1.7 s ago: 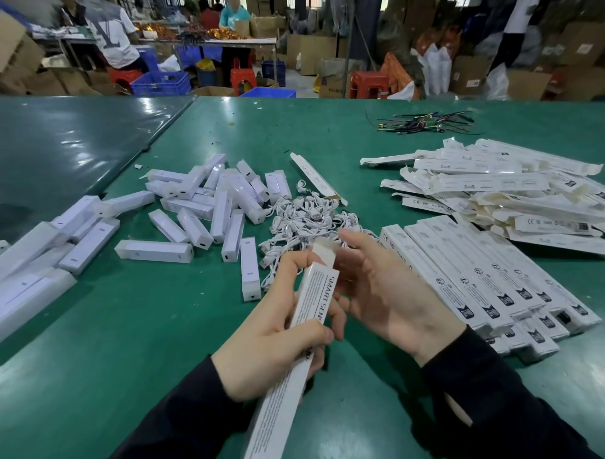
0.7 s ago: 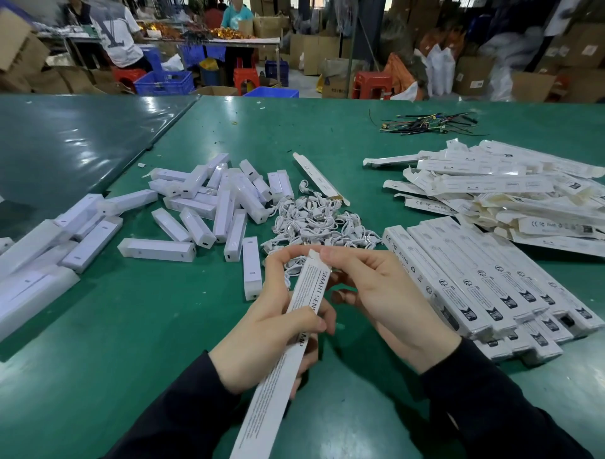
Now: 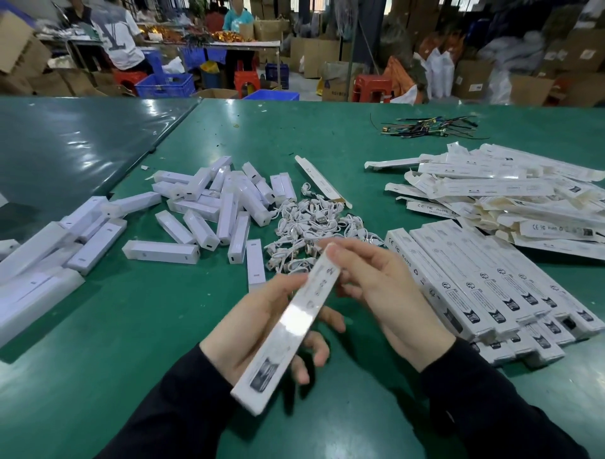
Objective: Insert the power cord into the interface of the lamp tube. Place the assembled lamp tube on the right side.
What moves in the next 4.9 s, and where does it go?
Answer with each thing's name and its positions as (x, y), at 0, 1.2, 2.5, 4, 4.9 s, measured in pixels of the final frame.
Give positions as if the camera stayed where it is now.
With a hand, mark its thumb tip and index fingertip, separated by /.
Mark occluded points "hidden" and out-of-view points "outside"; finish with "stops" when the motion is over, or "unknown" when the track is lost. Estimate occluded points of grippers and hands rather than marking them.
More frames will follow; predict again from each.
long white printed lamp box: (288, 331) (334, 270) (424, 314) stops
long white printed lamp box: hidden hidden (506, 210) (305, 323) (322, 333)
left hand: (320, 285)/(353, 299) (324, 268)/(338, 279) (254, 253)/(273, 264) (337, 291)/(321, 295) (310, 277)/(319, 262)
right hand: (325, 252)/(314, 250) (341, 244)/(360, 203) (492, 213)/(484, 197) (315, 249)/(303, 256) (306, 261)/(279, 262)

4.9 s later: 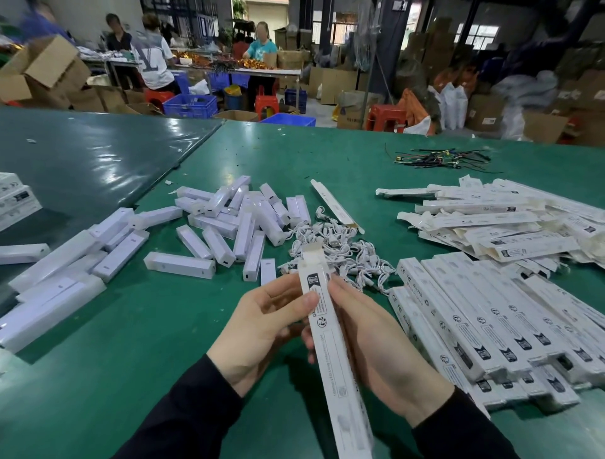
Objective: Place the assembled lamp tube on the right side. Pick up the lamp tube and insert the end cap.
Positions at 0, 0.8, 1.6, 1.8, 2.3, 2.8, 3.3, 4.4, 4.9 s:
long white printed lamp box: (335, 358) (333, 343) (331, 353) (332, 358) (330, 382) (324, 379) (316, 380) (229, 291) (242, 298)
short white lamp tube: (268, 273) (268, 273) (268, 273) (268, 273) (268, 273) (268, 273) (268, 273) (268, 273) (308, 299)
left hand: (326, 301)/(335, 287) (329, 293)/(298, 249) (324, 298)/(314, 258) (323, 305)/(319, 264) (347, 344)/(352, 318) (335, 323)/(319, 293) (333, 324)/(317, 287) (231, 253)/(246, 255) (256, 254)/(257, 263)
right hand: (322, 285)/(295, 284) (319, 280)/(324, 258) (321, 292)/(315, 257) (322, 297)/(315, 269) (338, 270)/(315, 284) (328, 287)/(311, 283) (332, 289)/(312, 283) (259, 341)/(246, 315) (316, 285)/(330, 290)

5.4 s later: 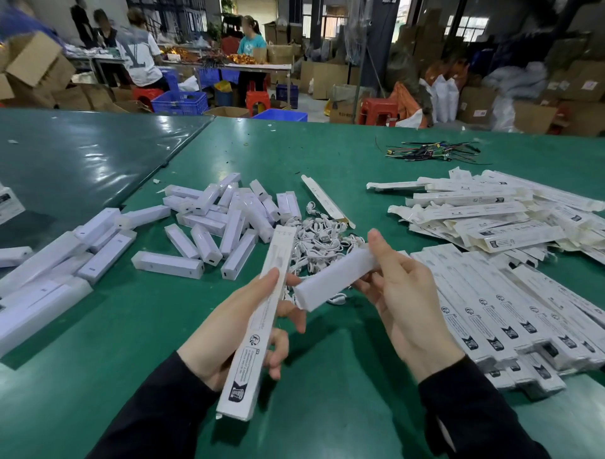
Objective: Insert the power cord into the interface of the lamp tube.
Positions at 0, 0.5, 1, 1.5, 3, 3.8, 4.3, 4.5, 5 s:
long white printed lamp box: (258, 324) (283, 352) (277, 353) (271, 360) (262, 368) (252, 338) (252, 348) (250, 349) (252, 364)
short white lamp tube: (336, 277) (372, 257) (370, 255) (366, 261) hidden hidden hidden hidden hidden
coiled white power cord: hidden hidden hidden hidden hidden (289, 302) (298, 301) (298, 303) (318, 267)
left hand: (280, 270)/(305, 287) (305, 291)/(333, 278) (322, 306)/(336, 284) (315, 302)/(330, 309) (312, 289)/(319, 325) (290, 296)/(272, 280) (297, 309)/(291, 290) (300, 308)/(290, 286) (306, 322)/(321, 309)
right hand: (371, 232)/(356, 257) (413, 222)/(389, 242) (366, 230)/(371, 226) (356, 249)/(372, 225) (342, 242)/(306, 301) (293, 308)/(294, 301) (291, 316)/(288, 280) (295, 320)/(285, 292) (327, 270)/(319, 262)

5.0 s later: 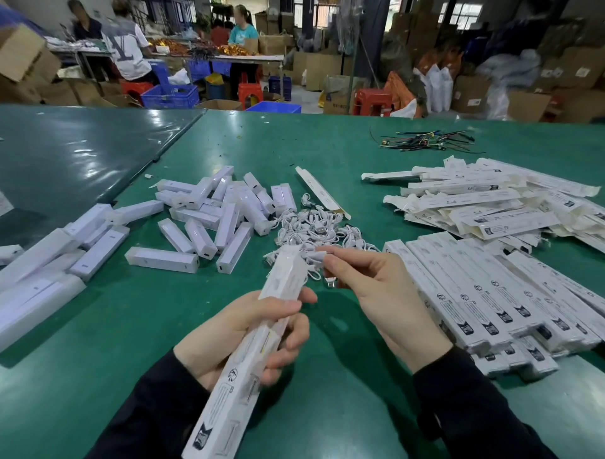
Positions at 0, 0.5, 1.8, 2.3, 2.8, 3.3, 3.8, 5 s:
long white printed lamp box: (250, 355) (249, 366) (266, 353) (259, 360) (279, 348) (282, 337) (271, 364) (270, 367)
coiled white power cord: (314, 257) (324, 280) hidden hidden hidden hidden hidden hidden
left hand: (302, 312)/(318, 300) (318, 330)/(332, 317) (310, 299)/(312, 271) (304, 286)/(312, 290) (314, 294)/(314, 248) (321, 304)/(314, 235) (327, 312)/(322, 274) (327, 319)/(309, 288)
right hand: (324, 261)/(315, 253) (320, 285)/(307, 301) (320, 261)/(313, 266) (302, 278)/(305, 286) (316, 259)/(318, 247) (326, 260)/(316, 234) (309, 272)/(295, 269) (308, 280)/(292, 283)

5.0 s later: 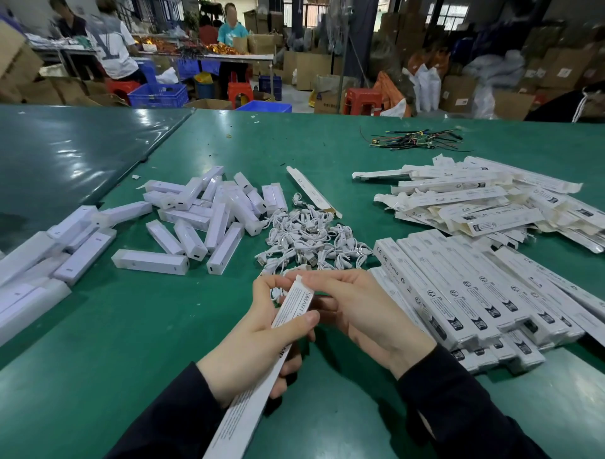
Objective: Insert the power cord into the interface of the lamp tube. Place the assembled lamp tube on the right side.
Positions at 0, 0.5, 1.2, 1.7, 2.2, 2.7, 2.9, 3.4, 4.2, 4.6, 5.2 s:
long white printed lamp box: (262, 369) (254, 357) (296, 283) (507, 282) (511, 281) (527, 283) stops
long white printed lamp box: hidden hidden (577, 306) (577, 306) (573, 297) (571, 292) (585, 295) (574, 289) (286, 312) (276, 320) (281, 330)
left hand: (318, 318)/(300, 288) (294, 285)/(305, 284) (255, 263)/(281, 271) (256, 261)/(286, 273) (270, 276)/(289, 281) (274, 282)/(289, 284) (273, 281)/(289, 284) (274, 286)/(288, 286) (275, 261)/(303, 254) (288, 288)/(287, 269) (289, 281)/(273, 251)
right hand: (299, 280)/(283, 284) (297, 275)/(284, 271) (282, 295)/(351, 201) (523, 240)/(515, 210) (499, 257)/(478, 244) (546, 290)/(541, 286) (556, 277)/(542, 274) (563, 307)/(565, 287) (272, 294)/(266, 313) (272, 289)/(244, 350) (295, 294)/(281, 323)

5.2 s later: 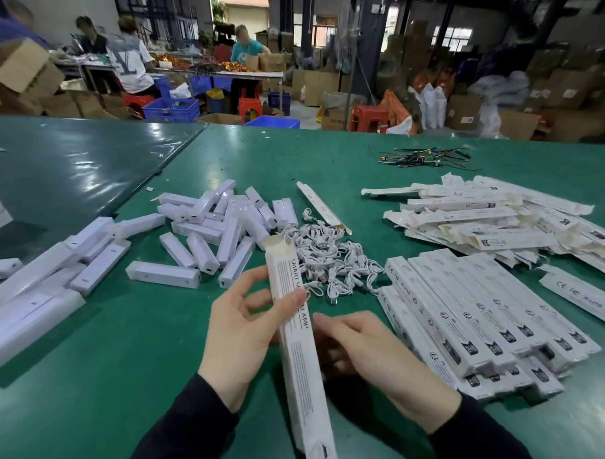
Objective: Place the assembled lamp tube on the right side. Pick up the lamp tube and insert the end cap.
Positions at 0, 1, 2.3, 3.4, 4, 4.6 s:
long white printed lamp box: (300, 350) (321, 379) (315, 387) (262, 386) (263, 391) (276, 383)
left hand: (305, 300)/(287, 268) (335, 338)/(336, 291) (333, 343)/(318, 302) (312, 325)/(312, 300) (313, 332)/(314, 306) (321, 322)/(326, 291)
right hand: (308, 312)/(294, 341) (334, 288)/(325, 292) (328, 297)/(311, 300) (313, 317)/(309, 304) (311, 320)/(305, 314) (328, 302)/(306, 301)

